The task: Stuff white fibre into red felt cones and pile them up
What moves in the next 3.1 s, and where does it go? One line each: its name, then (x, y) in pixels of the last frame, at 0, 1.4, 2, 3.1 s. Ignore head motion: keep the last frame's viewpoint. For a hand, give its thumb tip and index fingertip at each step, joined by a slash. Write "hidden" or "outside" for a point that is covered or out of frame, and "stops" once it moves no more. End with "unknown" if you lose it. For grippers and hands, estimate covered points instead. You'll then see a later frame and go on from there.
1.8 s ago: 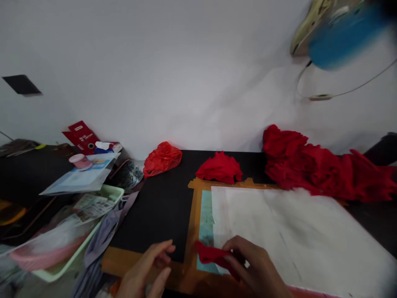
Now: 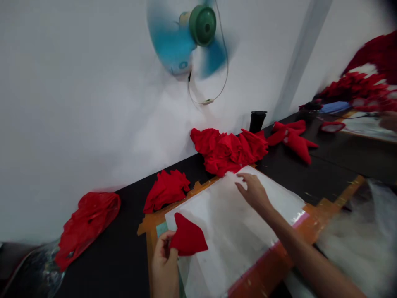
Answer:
red felt cone: (187, 237) (195, 253) (193, 254) (207, 245)
small white fibre tuft: (234, 180) (187, 229) (187, 241) (205, 242)
left hand: (180, 239)/(175, 234) (193, 226)/(193, 220) (189, 240)/(185, 227) (199, 226)/(200, 223)
right hand: (236, 185)/(235, 179) (212, 220)/(204, 205) (198, 249)/(194, 223) (213, 248)/(208, 247)

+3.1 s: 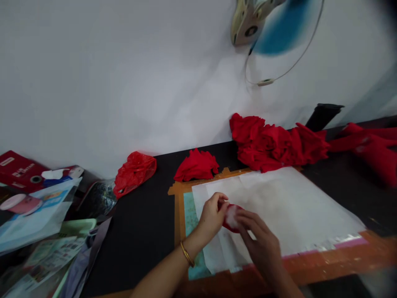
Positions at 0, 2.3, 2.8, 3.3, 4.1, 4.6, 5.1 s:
red felt cone: (232, 220) (209, 229) (213, 236) (214, 237) (213, 242) (207, 231) (196, 224)
left hand: (226, 203)/(228, 200) (200, 200)/(198, 199) (209, 207)/(207, 205) (208, 206)/(206, 205) (214, 214)/(213, 213) (199, 202)/(204, 206) (197, 204)/(193, 203)
right hand: (240, 224)/(234, 222) (198, 224)/(197, 215) unknown

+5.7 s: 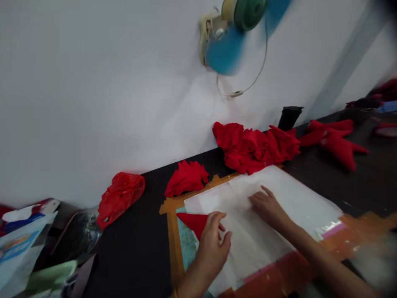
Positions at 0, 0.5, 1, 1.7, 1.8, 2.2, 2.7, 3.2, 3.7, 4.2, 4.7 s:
white fibre wad: (244, 204) (237, 203) (240, 201) (219, 199) (223, 197) (221, 198) (219, 203) (221, 204) (219, 203) (217, 201) (216, 205)
left hand: (226, 233)/(226, 214) (220, 208)/(224, 210) (237, 207)/(236, 203) (215, 206)/(213, 196) (218, 209)/(217, 201) (210, 207)/(214, 207) (217, 204)/(216, 205) (216, 206)/(214, 208) (214, 204)/(213, 194) (207, 198)/(209, 201) (205, 201)/(206, 202)
right hand: (254, 205)/(247, 202) (258, 208)/(246, 201) (252, 203)/(242, 200) (249, 200)/(240, 187) (239, 204)/(227, 192) (237, 205)/(231, 200) (224, 206)/(224, 206) (229, 200)/(229, 196) (232, 200)/(230, 194) (234, 196)/(233, 193) (231, 210)/(226, 211)

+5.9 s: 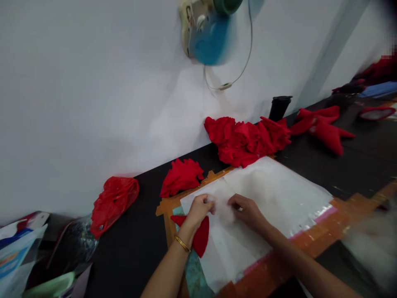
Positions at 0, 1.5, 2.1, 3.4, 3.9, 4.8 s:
white fibre wad: (221, 206) (221, 208) (227, 211) (221, 212) (228, 218) (203, 228)
left hand: (214, 204)/(214, 206) (211, 212)/(212, 209) (213, 214)/(218, 214) (206, 238)/(205, 225) (201, 244)/(198, 233) (193, 226)/(197, 226)
right hand: (235, 209)/(230, 209) (232, 206)/(235, 209) (239, 208)/(238, 208) (223, 217)/(213, 209) (233, 220)/(225, 212) (206, 233)/(200, 232)

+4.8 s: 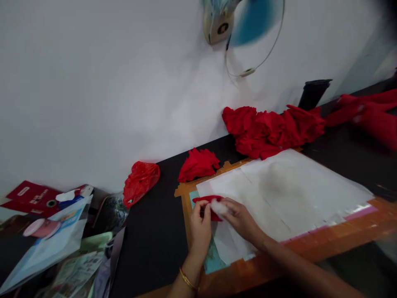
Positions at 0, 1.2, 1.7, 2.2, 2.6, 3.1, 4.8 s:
red felt cone: (208, 207) (202, 213) (205, 212) (200, 222) (180, 209) (193, 209) (196, 208)
white fibre wad: (218, 207) hidden hidden hidden (197, 217) hidden hidden
left hand: (208, 204)/(212, 205) (207, 207)/(208, 204) (198, 211)/(193, 204) (192, 208)/(196, 209) (176, 203)/(181, 200) (186, 202)/(192, 203) (190, 203)/(198, 204)

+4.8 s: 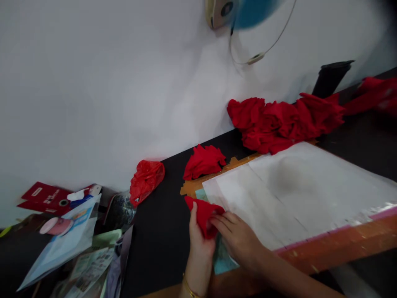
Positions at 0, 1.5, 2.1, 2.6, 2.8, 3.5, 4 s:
red felt cone: (205, 215) (208, 220) (223, 206) (231, 212) (226, 211) (227, 208) (235, 209)
left hand: (196, 202)/(205, 203) (200, 206)/(208, 208) (206, 203)/(214, 201) (241, 213)/(232, 204) (235, 213)/(227, 203) (233, 214)/(231, 207) (240, 224)/(235, 206)
right hand: (222, 228)/(209, 220) (224, 242)/(211, 237) (240, 217)/(237, 220) (239, 215)/(241, 214) (240, 221)/(238, 214) (230, 201)/(224, 195) (230, 207)/(227, 207)

